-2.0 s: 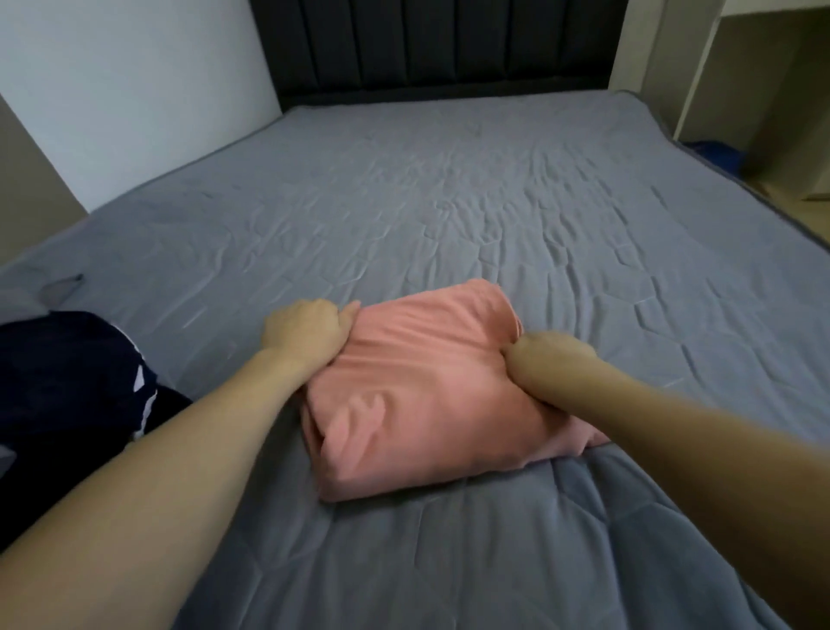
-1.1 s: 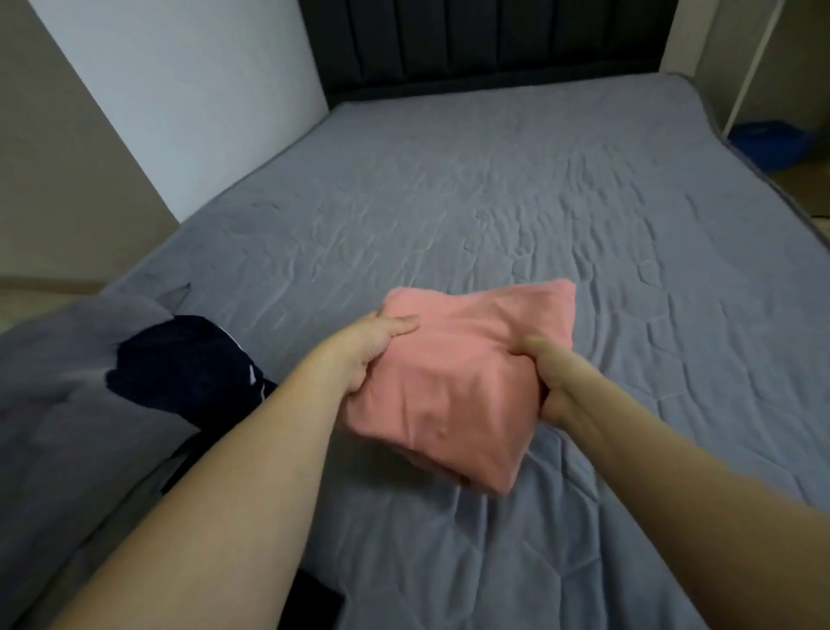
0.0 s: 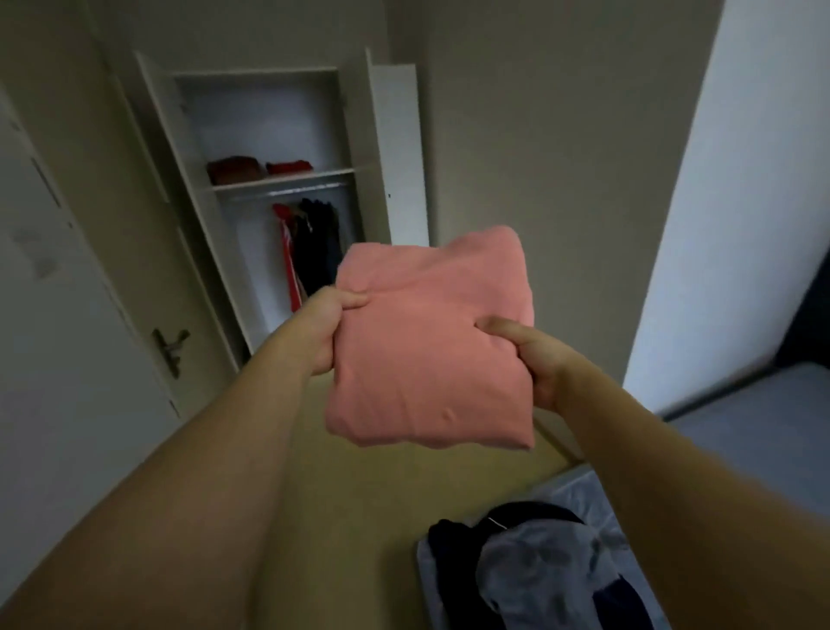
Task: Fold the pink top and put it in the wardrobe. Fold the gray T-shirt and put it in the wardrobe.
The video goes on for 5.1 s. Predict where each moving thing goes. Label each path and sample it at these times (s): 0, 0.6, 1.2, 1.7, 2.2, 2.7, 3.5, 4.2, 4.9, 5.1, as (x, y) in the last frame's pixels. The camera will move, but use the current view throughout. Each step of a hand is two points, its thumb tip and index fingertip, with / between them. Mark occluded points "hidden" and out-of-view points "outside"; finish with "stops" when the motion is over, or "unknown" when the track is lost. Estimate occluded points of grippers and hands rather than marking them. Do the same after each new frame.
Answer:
pink top: (432, 344) (280, 218) (261, 186) (276, 159) (283, 152) (282, 165) (277, 166) hidden hidden hidden
left hand: (371, 303)/(378, 300) (251, 193)/(249, 191) (238, 171)/(236, 171) (267, 141)/(265, 140) (289, 139)/(290, 140) (289, 160)/(288, 161) (329, 162)/(329, 157) (389, 206)/(397, 196) (465, 297)/(481, 289) (484, 327)/(500, 319)
right hand: (477, 329)/(471, 331) (304, 209)/(315, 213) (274, 179)/(280, 183) (290, 146)/(294, 156) (302, 148)/(305, 157) (291, 160)/(298, 175) (337, 170)/(343, 164) (399, 218)/(412, 209) (476, 317)/(499, 313) (514, 362)/(542, 360)

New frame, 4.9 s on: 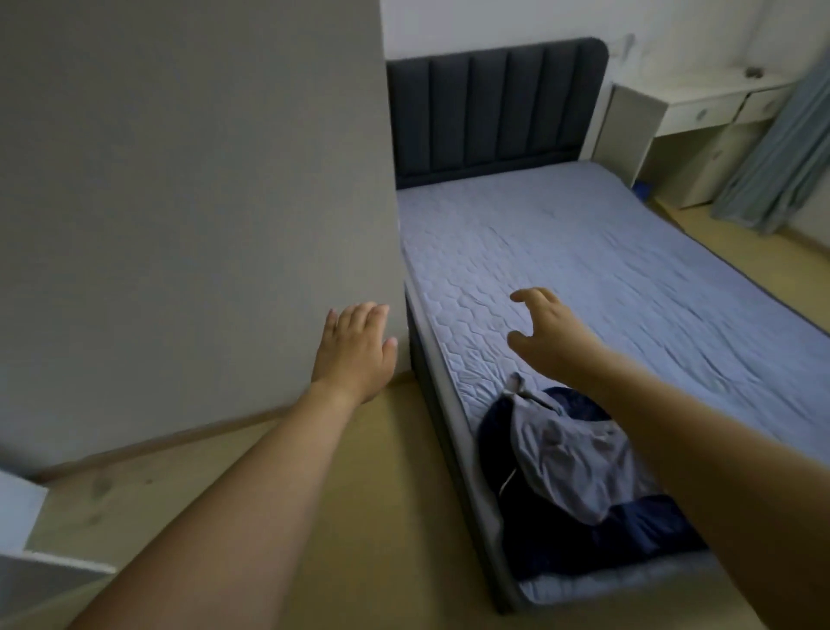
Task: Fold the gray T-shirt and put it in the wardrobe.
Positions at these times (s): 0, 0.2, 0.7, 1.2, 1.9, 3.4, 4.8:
gray printed T-shirt: (573, 457) (573, 457) (573, 457) (591, 479) (626, 426) outside (783, 417)
left hand: (391, 335)/(381, 302) (454, 341)/(440, 313) (541, 410)/(532, 407) (549, 453)/(536, 461) (598, 393)/(596, 385) outside (729, 404)/(732, 410)
right hand: (507, 329)/(513, 294) (604, 322)/(605, 291) (641, 373)/(630, 361) (597, 434)/(595, 421) (655, 381)/(651, 385) outside (731, 360)/(713, 352)

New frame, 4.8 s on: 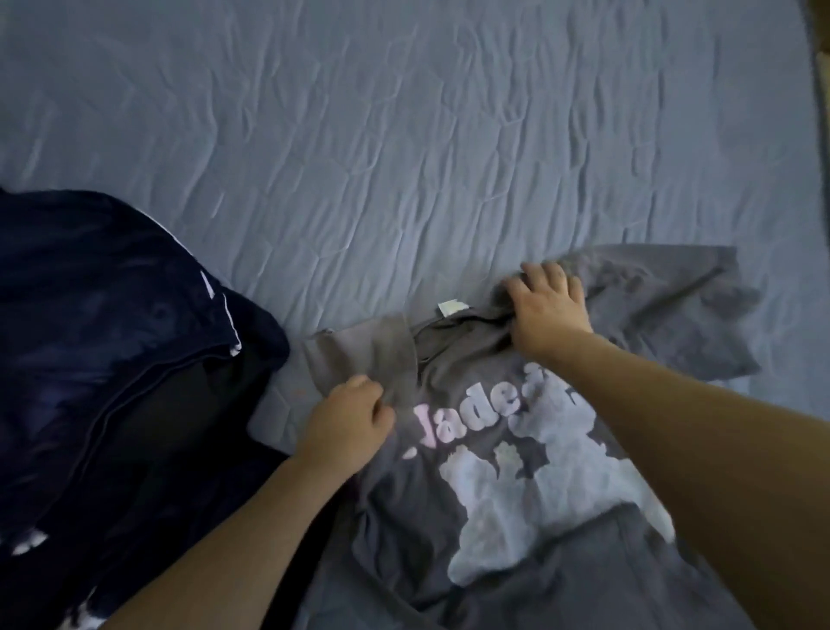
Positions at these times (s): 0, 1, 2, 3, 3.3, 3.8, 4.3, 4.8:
gray printed T-shirt: (532, 474) (530, 416) (535, 479) (529, 436) (526, 443) (525, 422) (589, 412) (706, 415)
left hand: (380, 397)/(370, 411) (486, 332)/(490, 321) (300, 434)/(289, 441) (367, 288)/(372, 294) (380, 393)/(367, 389) (310, 314)/(290, 297) (667, 246)/(659, 229) (797, 199)/(829, 202)
right hand: (516, 315)/(506, 280) (626, 308)/(648, 267) (485, 446)/(474, 406) (476, 336)/(477, 357) (410, 378)/(426, 387) (550, 333)/(558, 354) (740, 325)/(735, 325) (823, 290)/outside

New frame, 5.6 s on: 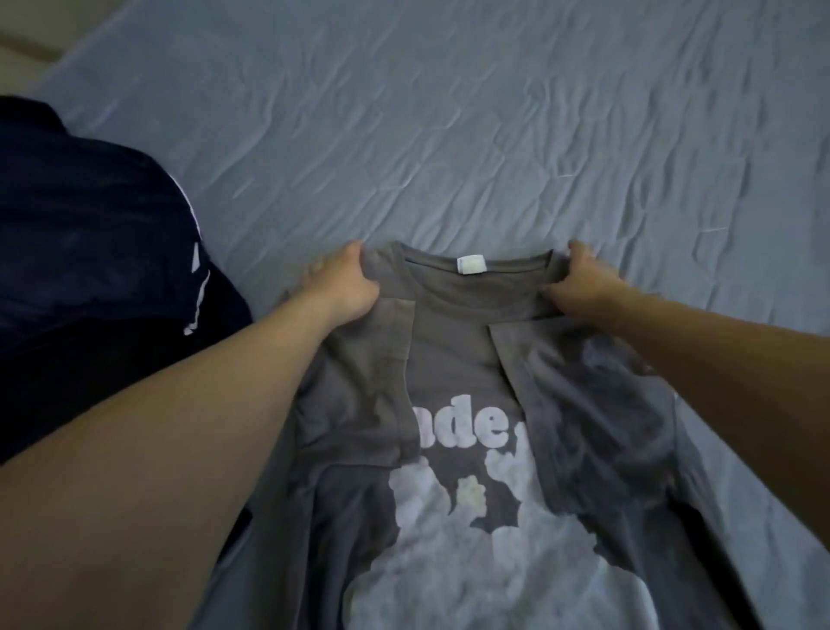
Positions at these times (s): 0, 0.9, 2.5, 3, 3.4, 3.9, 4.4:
gray printed T-shirt: (486, 474) (508, 572) (466, 427) (479, 433) (484, 439) stops
left hand: (374, 282)/(357, 248) (392, 478)/(342, 443) (228, 371)/(245, 389) (300, 500)/(312, 515) (236, 516)/(212, 535) (290, 330)/(270, 303) (294, 305)/(281, 325)
right hand: (540, 287)/(565, 257) (615, 489)/(683, 450) (647, 375)/(681, 392) unknown

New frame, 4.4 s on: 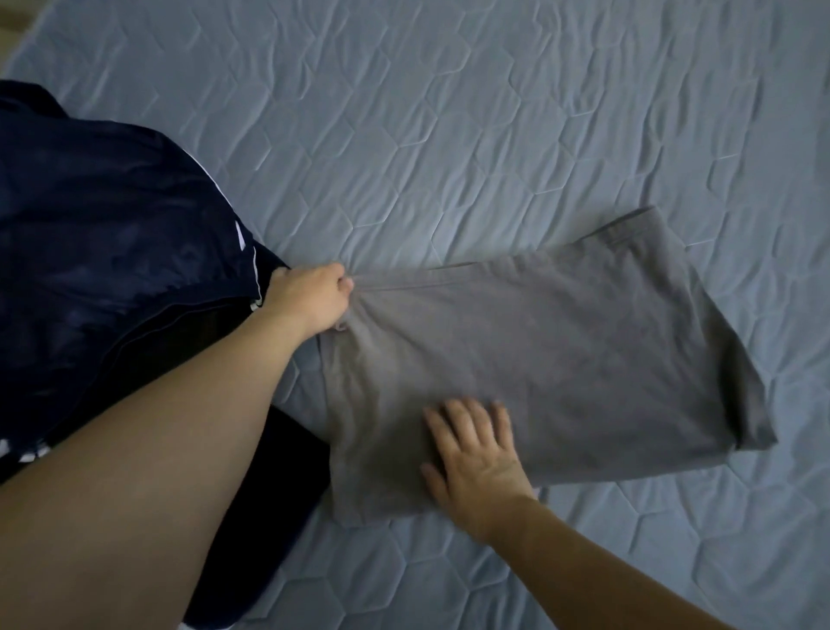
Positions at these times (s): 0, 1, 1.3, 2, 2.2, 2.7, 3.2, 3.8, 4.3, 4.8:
gray printed T-shirt: (538, 370) (621, 362) (604, 362) (624, 336) (710, 227) (563, 411) (498, 391) hidden hidden hidden
left hand: (344, 272)/(334, 291) (678, 235)/(674, 242) (671, 224)/(622, 230) (657, 231)/(625, 242) (645, 185)/(646, 168) (506, 367)/(468, 378) (363, 282)/(340, 301) unknown
right hand: (418, 476)/(429, 417) (736, 450)/(733, 464) (715, 406)/(715, 422) (753, 371)/(726, 361) outside (684, 450)/(714, 431) (668, 342)/(633, 392) unknown

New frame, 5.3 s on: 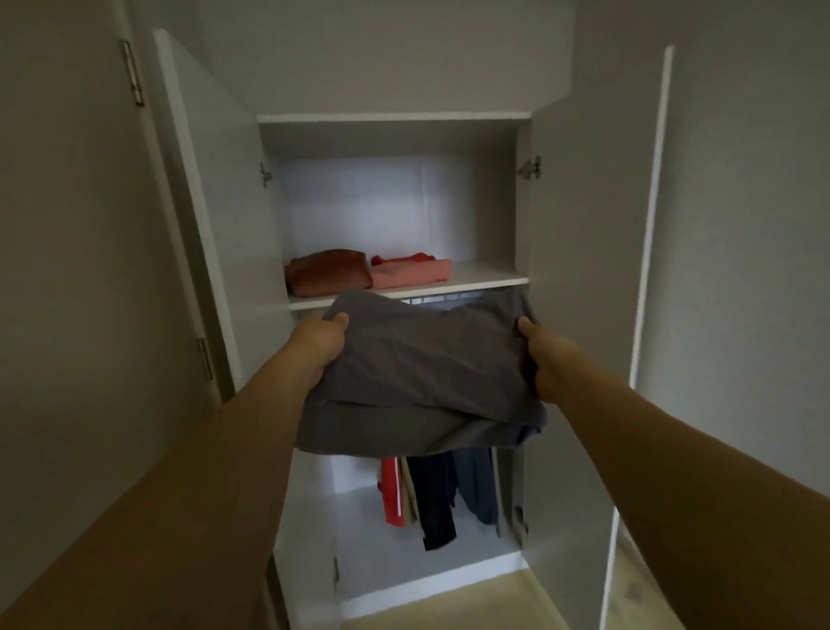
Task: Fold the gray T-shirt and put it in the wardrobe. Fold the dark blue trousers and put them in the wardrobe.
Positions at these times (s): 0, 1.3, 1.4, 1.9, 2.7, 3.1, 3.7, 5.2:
gray printed T-shirt: (425, 373) (342, 237) (339, 255) (345, 263) (370, 244) hidden hidden hidden
left hand: (344, 310)/(336, 318) (307, 211)/(296, 212) (305, 239)/(296, 236) (330, 264)/(322, 263) (442, 230)/(439, 218) (523, 246)/(525, 229) (820, 349)/(829, 312) unknown
right hand: (509, 312)/(511, 338) (370, 225)/(371, 227) (365, 243)/(371, 243) (356, 259)/(361, 259) (480, 235)/(489, 225) (557, 253)/(572, 233) outside unknown

